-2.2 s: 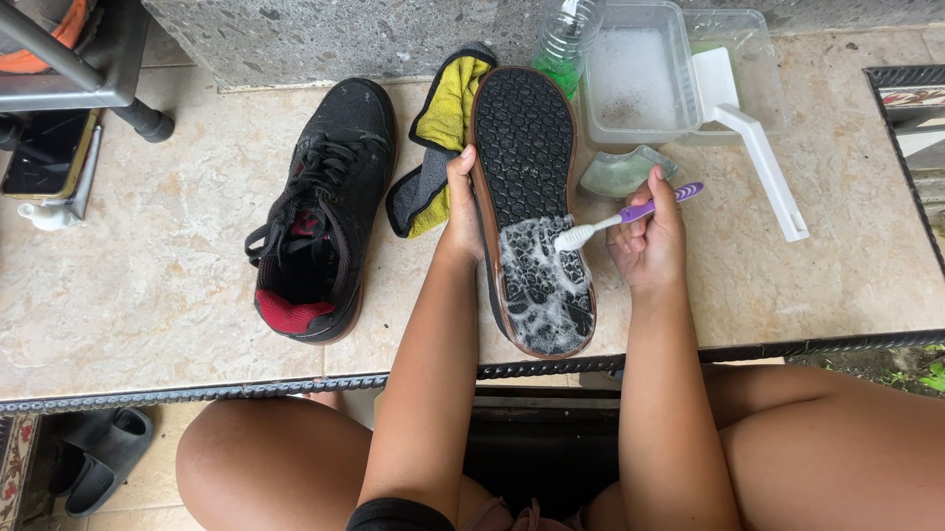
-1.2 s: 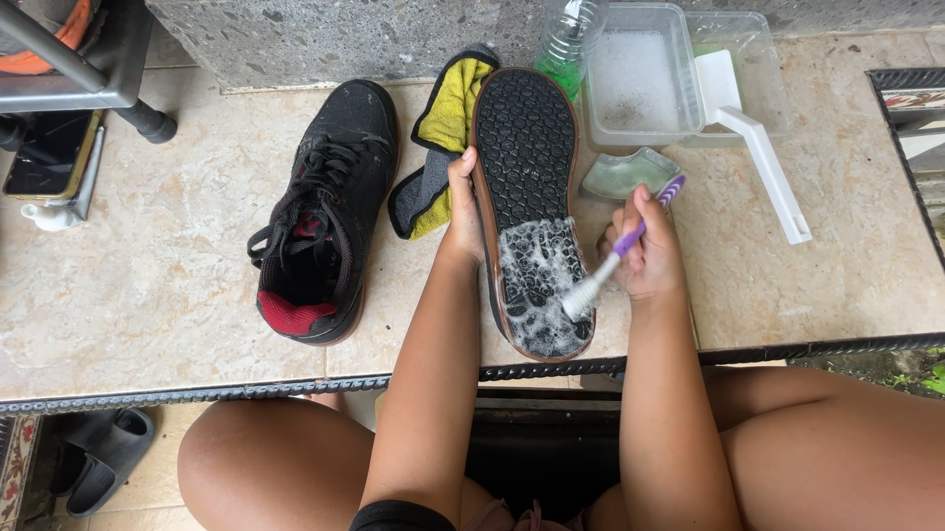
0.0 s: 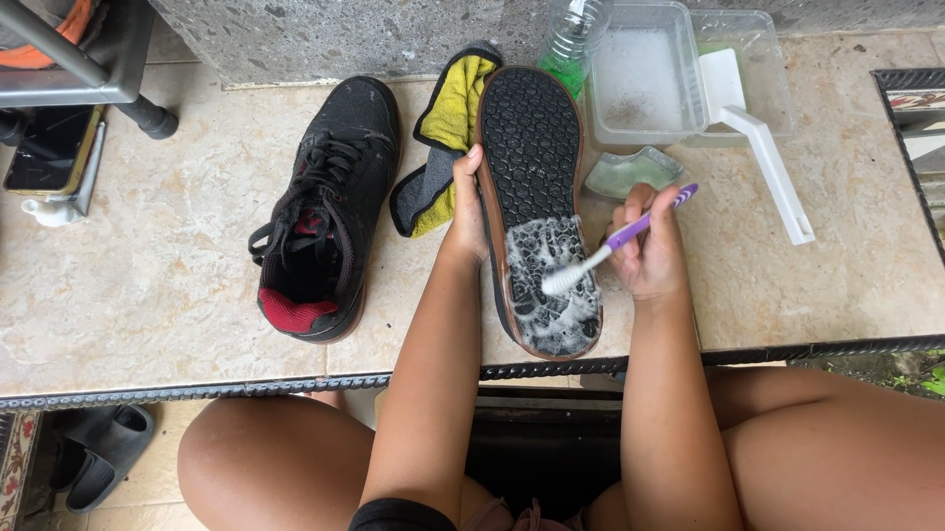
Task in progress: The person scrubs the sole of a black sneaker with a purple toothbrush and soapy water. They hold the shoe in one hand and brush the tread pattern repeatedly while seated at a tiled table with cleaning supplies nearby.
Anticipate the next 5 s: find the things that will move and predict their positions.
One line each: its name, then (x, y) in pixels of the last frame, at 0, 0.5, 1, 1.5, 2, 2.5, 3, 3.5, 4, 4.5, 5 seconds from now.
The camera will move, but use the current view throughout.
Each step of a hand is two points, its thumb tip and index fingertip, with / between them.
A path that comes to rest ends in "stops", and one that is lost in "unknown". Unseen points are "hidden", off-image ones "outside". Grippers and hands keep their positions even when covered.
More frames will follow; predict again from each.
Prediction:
black sneaker with brown-edged sole: (537, 211) (536, 212) (536, 212) (542, 213) (541, 213) (544, 212) (545, 210) (551, 213) (555, 215) stops
purple and white toothbrush: (620, 239) (611, 215) (622, 202) (623, 207) (617, 217) (637, 209) (612, 213) (629, 219) (618, 225) (626, 216) (635, 212)
left hand: (477, 143)/(519, 145) (474, 145)/(518, 146) (478, 144)/(520, 147) (484, 144)/(524, 151) (484, 135)/(525, 148) (491, 136)/(524, 157) (493, 143)/(525, 157) (497, 143)/(529, 153) (502, 147)/(530, 153) (506, 150)/(531, 152) (510, 160)/(507, 136)
right hand: (678, 190)/(634, 218) (647, 187)/(628, 195) (665, 181)/(642, 185) (667, 181)/(646, 192) (656, 179)/(636, 199) (673, 176)/(655, 193) (654, 178)/(633, 194) (664, 180)/(646, 200) (652, 185)/(634, 207) (661, 181)/(641, 201) (679, 183)/(655, 199)

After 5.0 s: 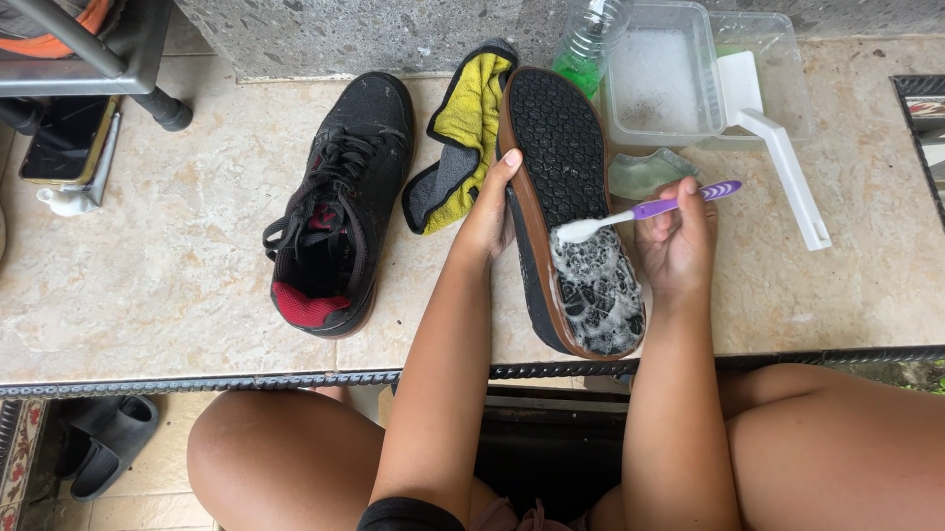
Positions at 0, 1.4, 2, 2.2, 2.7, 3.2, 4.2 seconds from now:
purple and white toothbrush: (647, 209) (629, 232) (639, 216) (652, 228) (648, 228) (655, 218) (655, 225)
left hand: (523, 154)/(519, 130) (520, 148)/(542, 145) (518, 146)/(543, 148) (518, 146)/(543, 147) (512, 147)/(542, 149) (498, 140)/(535, 152) (498, 141)/(537, 152)
right hand: (692, 181)/(667, 197) (662, 189)/(645, 216) (689, 182)/(660, 206) (704, 180)/(671, 214) (697, 182)/(662, 213) (703, 180)/(672, 210) (702, 180)/(672, 214)

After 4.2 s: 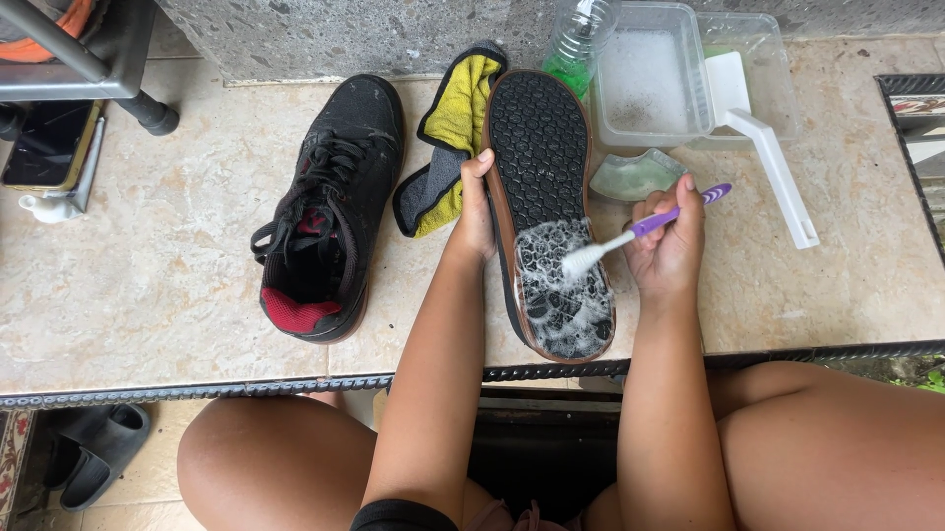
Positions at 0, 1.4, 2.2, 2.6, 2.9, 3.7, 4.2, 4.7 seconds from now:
purple and white toothbrush: (647, 226) (643, 237) (633, 221) (634, 239) (635, 238) (646, 243) stops
right hand: (692, 181)/(663, 214) (678, 178)/(655, 220) (676, 177)/(649, 212) (673, 185)/(647, 223) (671, 186)/(647, 223) (675, 186)/(658, 225) stops

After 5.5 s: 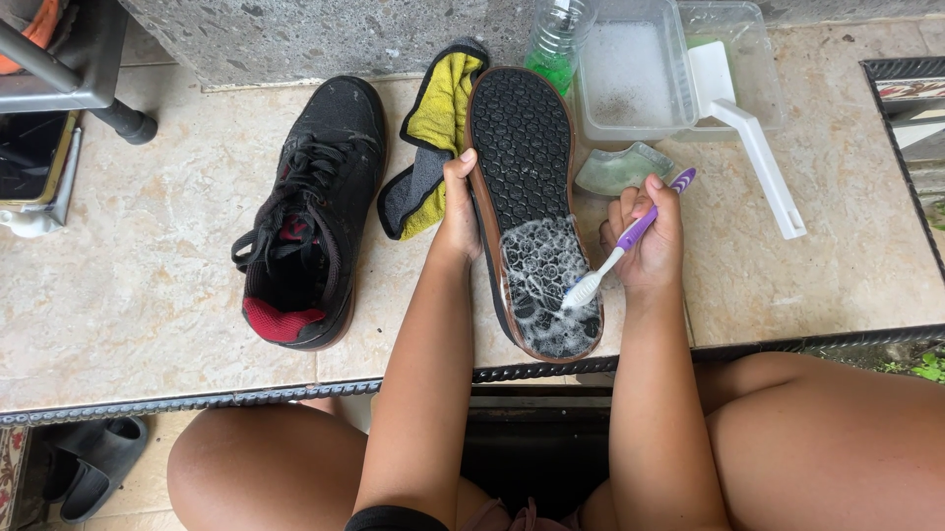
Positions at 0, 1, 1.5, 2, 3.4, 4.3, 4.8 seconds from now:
purple and white toothbrush: (629, 239) (627, 238) (613, 228) (627, 226) (619, 216) (612, 265) (616, 247)
right hand: (657, 182)/(643, 221) (657, 179)/(639, 220) (655, 181)/(629, 217) (666, 173)/(644, 215) (655, 173)/(634, 208) (631, 203)/(626, 243) (637, 180)/(625, 227)

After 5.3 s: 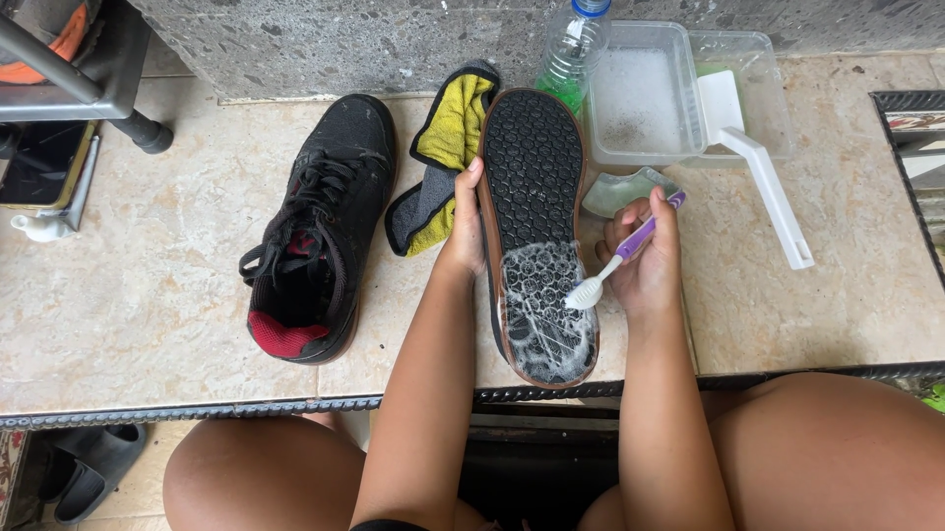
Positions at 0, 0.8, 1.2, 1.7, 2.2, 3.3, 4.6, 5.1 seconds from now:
purple and white toothbrush: (626, 249) (613, 279) (630, 261) (636, 258) (627, 258) (616, 260) (630, 239) (629, 233)
right hand: (662, 191)/(628, 220) (636, 238)/(628, 240) (680, 206)/(652, 219) (662, 215)/(653, 217) (647, 214)/(643, 217) (651, 207)/(637, 229) (673, 195)/(651, 228) (671, 190)/(647, 221)

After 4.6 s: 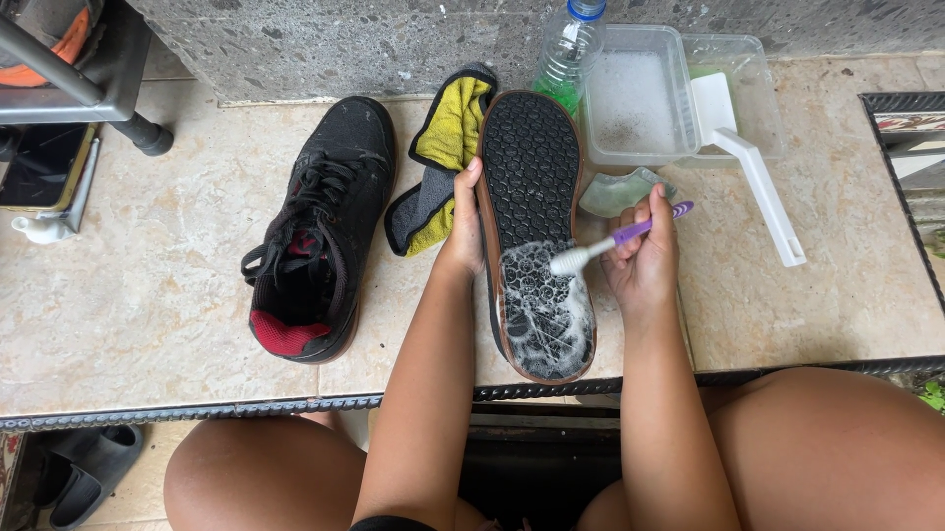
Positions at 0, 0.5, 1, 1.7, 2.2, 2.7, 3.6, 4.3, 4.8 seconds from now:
black sneaker with brown-edged sole: (534, 237) (536, 236) (534, 235) (530, 225) (513, 228) (511, 217) (506, 233) (526, 260) (522, 254)
purple and white toothbrush: (622, 236) (621, 230) (630, 238) (617, 221) (585, 239) (575, 243) (593, 236) (623, 251) (612, 247)
left hand: (478, 152)/(521, 163) (479, 152)/(521, 163) (478, 149)/(521, 162) (475, 148)/(520, 156) (468, 156)/(497, 163) (464, 152)/(502, 159) (445, 162)/(492, 166) (457, 173)/(503, 175) (458, 165)/(506, 171)
right hand: (663, 192)/(643, 225) (661, 187)/(639, 218) (678, 190)/(651, 223) (659, 182)/(633, 207) (618, 208)/(596, 227) (612, 223)/(590, 239) (632, 217)/(608, 221) (663, 219)/(641, 229) (641, 217)/(623, 225)

